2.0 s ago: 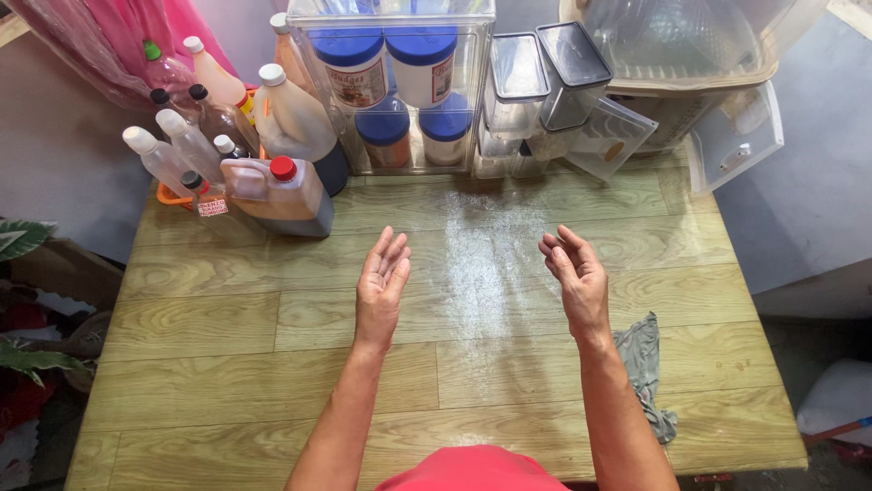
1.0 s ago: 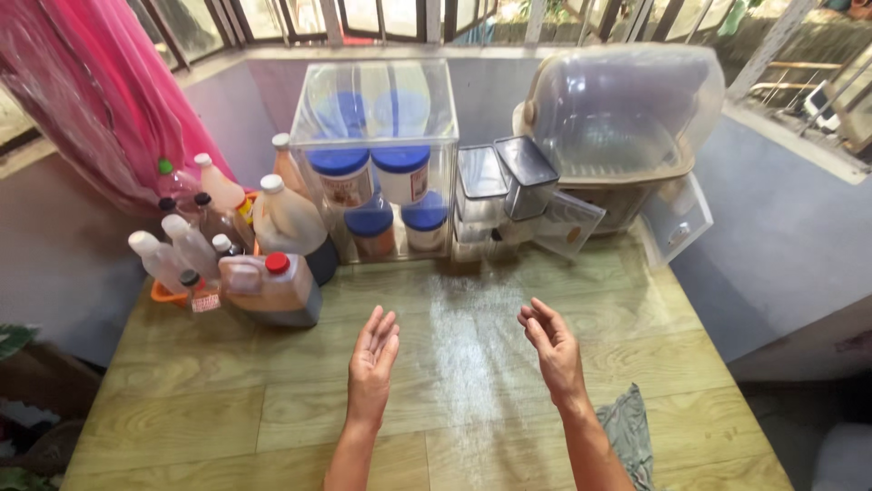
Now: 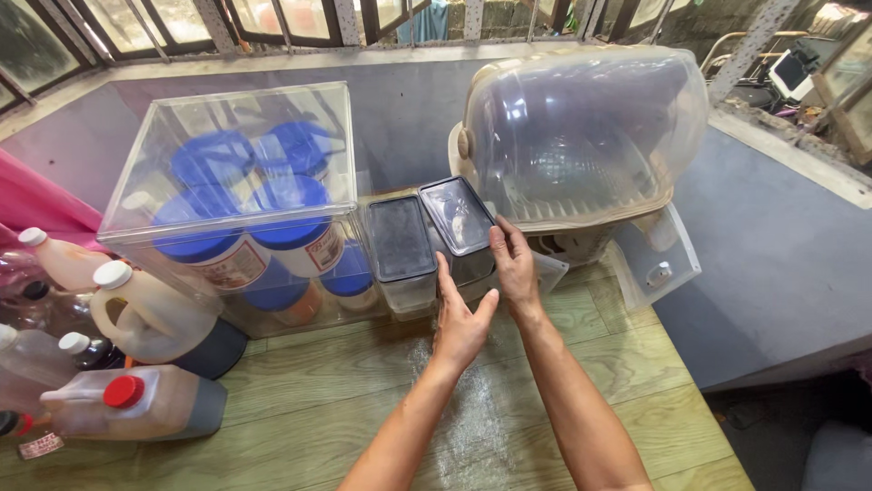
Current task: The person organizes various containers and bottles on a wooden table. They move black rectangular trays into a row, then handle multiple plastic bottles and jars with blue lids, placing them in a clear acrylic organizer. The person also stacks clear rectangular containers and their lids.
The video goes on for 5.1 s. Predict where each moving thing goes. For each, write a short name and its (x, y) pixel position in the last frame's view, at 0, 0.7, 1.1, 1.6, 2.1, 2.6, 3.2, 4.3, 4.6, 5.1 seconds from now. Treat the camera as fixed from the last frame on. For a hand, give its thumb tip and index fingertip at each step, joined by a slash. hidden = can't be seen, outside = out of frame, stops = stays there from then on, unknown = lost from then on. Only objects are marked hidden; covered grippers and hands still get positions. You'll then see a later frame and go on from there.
clear container with black lid: (458, 224) (494, 440) (407, 487) outside outside stops
clear container with black lid: (402, 247) (402, 247) (402, 247) (402, 247) (402, 247) (424, 244) outside outside stops
clear container with black lid: (470, 303) (470, 303) (470, 303) (470, 303) (470, 303) (470, 303) (470, 303) (470, 225) (474, 243) (442, 423)
left hand: (495, 292)/(435, 253) outside/(476, 469) outside outside (400, 368)/(381, 333) (415, 282)/(393, 266) outside (490, 283)/(478, 251) (492, 299)/(484, 271) (461, 458)/(434, 411)
right hand: (495, 232)/(496, 217) (530, 449)/(526, 422) outside/(446, 466) outside (453, 324)/(459, 311) (450, 261)/(458, 243) outside (499, 240)/(505, 236) (505, 267)/(506, 258) (489, 428)/(490, 404)

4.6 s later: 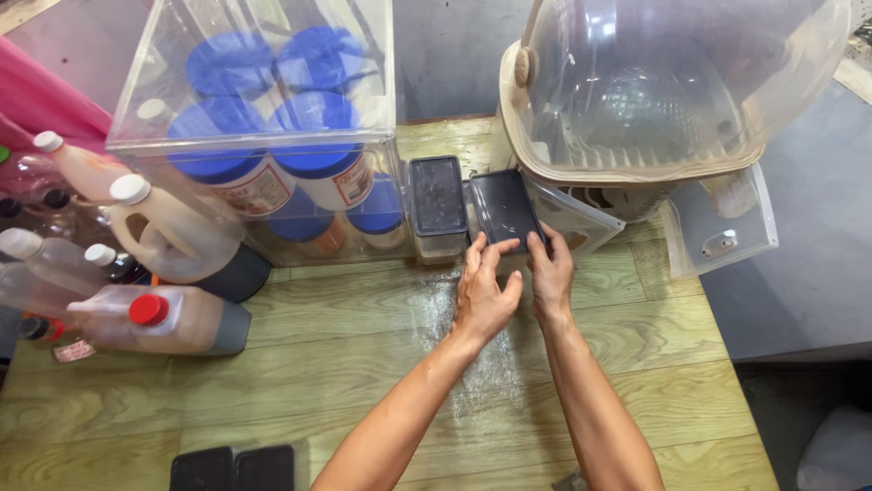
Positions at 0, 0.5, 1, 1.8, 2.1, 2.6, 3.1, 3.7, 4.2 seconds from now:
clear container with black lid: (505, 211) (459, 380) outside (319, 469) stops
clear container with black lid: (439, 202) (439, 202) (439, 202) (439, 202) (454, 205) (421, 420) (378, 455) (386, 454) (386, 454)
clear container with black lid: hidden (493, 196) (493, 196) (493, 196) (493, 196) (493, 196) (493, 196) (493, 196) (494, 229)
left hand: (517, 275)/(511, 242) (463, 433)/(441, 383) outside (440, 243)/(414, 224) (447, 249)/(425, 234) (404, 452)/(383, 410) (360, 481)/(334, 423) (479, 300)/(474, 258) (496, 292)/(504, 255)
right hand: (535, 237)/(536, 225) (495, 403)/(498, 377) outside/(367, 482) (490, 226)/(495, 215) (475, 213)/(483, 204) (436, 424)/(440, 405) (395, 452)/(411, 426) (512, 252)/(523, 247) (522, 250)/(518, 245)

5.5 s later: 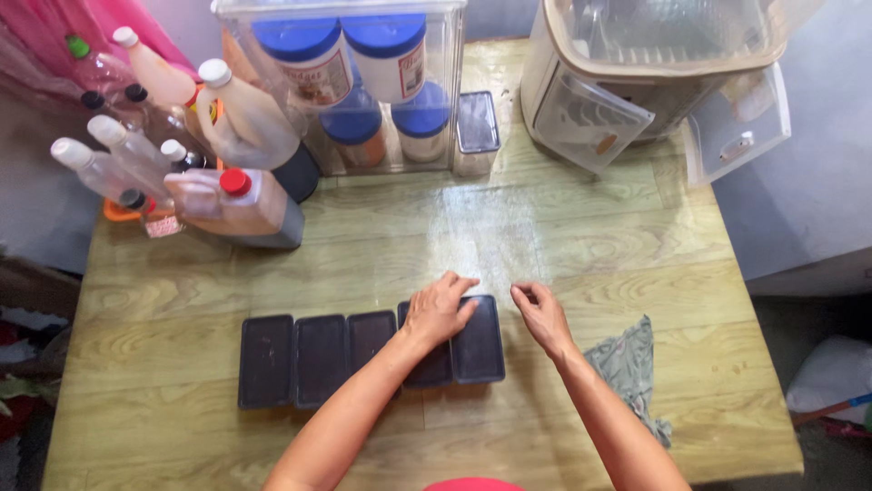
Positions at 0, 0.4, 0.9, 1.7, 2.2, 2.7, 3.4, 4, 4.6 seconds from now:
clear container with black lid: (476, 130) (476, 130) (508, 185) (531, 343) (523, 318) stops
square jug with red cap: (238, 207) (238, 207) (238, 207) (238, 207) (238, 207) (237, 204) (360, 255) (373, 275) (372, 268)
left hand: (476, 305)/(476, 282) (475, 187)/(459, 173) (502, 233)/(492, 211) (511, 373)/(513, 345) (306, 291)/(299, 271) (215, 199)/(185, 162) (343, 250)/(332, 240) (344, 270)/(341, 246) (160, 199)/(150, 175)
right hand: (514, 290)/(516, 288) (501, 170)/(512, 167) (527, 188)/(526, 181) (550, 346)/(563, 324) (355, 252)/(360, 222) (242, 222)/(261, 164) (370, 283)/(378, 223) (379, 262)/(392, 218) (208, 112)/(218, 115)

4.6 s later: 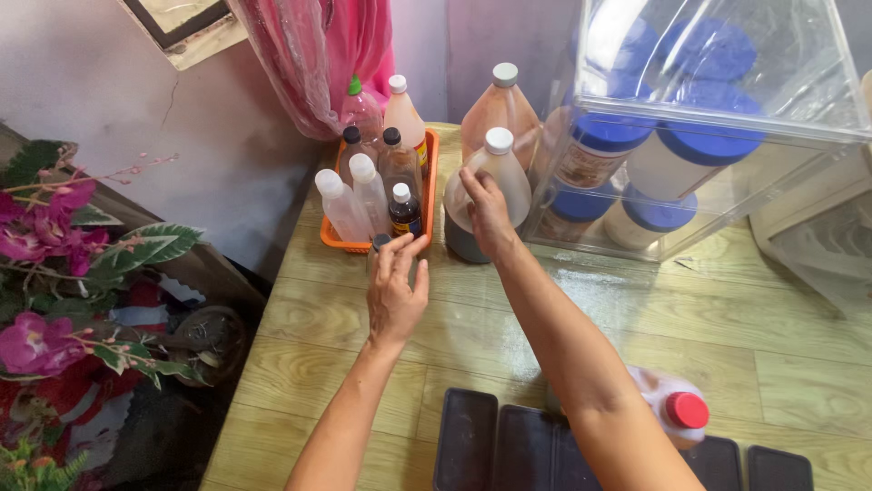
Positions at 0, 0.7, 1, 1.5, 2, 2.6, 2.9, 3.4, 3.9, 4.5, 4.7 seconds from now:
large round jug of dark sauce with white cap: (486, 198) (576, 276) (727, 348) outside outside outside outside outside outside outside (844, 451)
glass bottle with black cap and red-white label: (380, 251) (380, 251) (380, 251) (380, 251) (380, 251) (380, 251) (393, 262) (369, 375) outside outside outside
left hand: (424, 263)/(423, 237) (565, 339)/(555, 300) (725, 410)/(726, 368) outside (795, 416)/(807, 373) (448, 268)/(403, 231) (408, 260)/(381, 241) (384, 355)/(360, 342) outside/(521, 484) outside outside
right hand: (467, 173)/(461, 171) (637, 236)/(627, 264) (838, 334)/(804, 358) outside outside (468, 270)/(470, 250) (419, 281)/(407, 232) (404, 370)/(381, 336) (470, 484)/(493, 421) outside outside

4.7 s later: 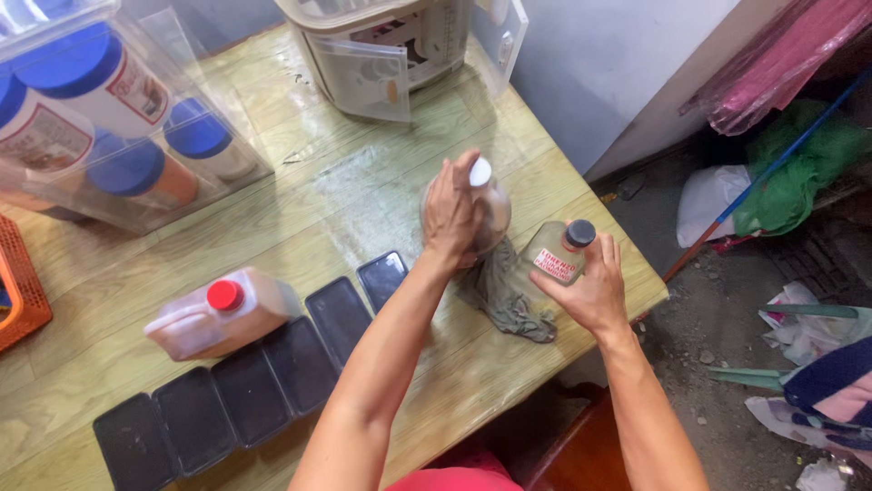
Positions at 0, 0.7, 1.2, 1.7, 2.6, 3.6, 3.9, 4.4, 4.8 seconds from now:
large round jug of dark sauce with white cap: (467, 211) (427, 210) (422, 205) stops
glass bottle with black cap and red-white label: (556, 256) (508, 182) (488, 190) stops
gray cloth rag: (507, 293) (507, 293) (449, 356) (431, 351) stops
translucent white plastic bottle: hidden hidden hidden hidden outside (478, 235) (479, 227) (480, 218) (480, 218)
left hand: (480, 198)/(473, 147) (428, 194)/(417, 145) (380, 253)/(350, 205) (2, 395)/outside outside (482, 271)/(462, 216) (461, 270)/(444, 221) (270, 286)/(251, 250) outside
right hand: (534, 277)/(567, 225) (487, 215)/(538, 165) (437, 375)/(446, 363) (119, 416)/(122, 399) outside (474, 230)/(499, 202) (474, 228)/(501, 192) (347, 204)/(347, 182) outside

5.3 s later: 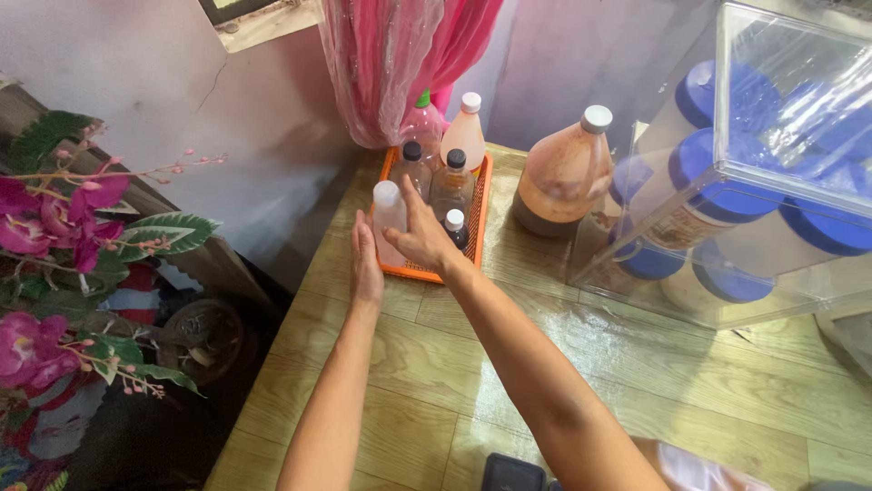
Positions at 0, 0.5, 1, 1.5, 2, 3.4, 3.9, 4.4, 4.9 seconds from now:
translucent white plastic bottle: (390, 222) (557, 291) outside outside outside stops
small dark bottle with white cap: (456, 229) (456, 229) (456, 229) (456, 229) (456, 229) (466, 252) outside outside outside
left hand: (360, 227)/(361, 209) (561, 340)/(531, 284) outside outside outside (461, 295)/(436, 242) outside/(867, 479) outside outside
right hand: (385, 231)/(405, 171) (562, 316)/(593, 262) outside outside outside (471, 261)/(470, 239) outside outside outside

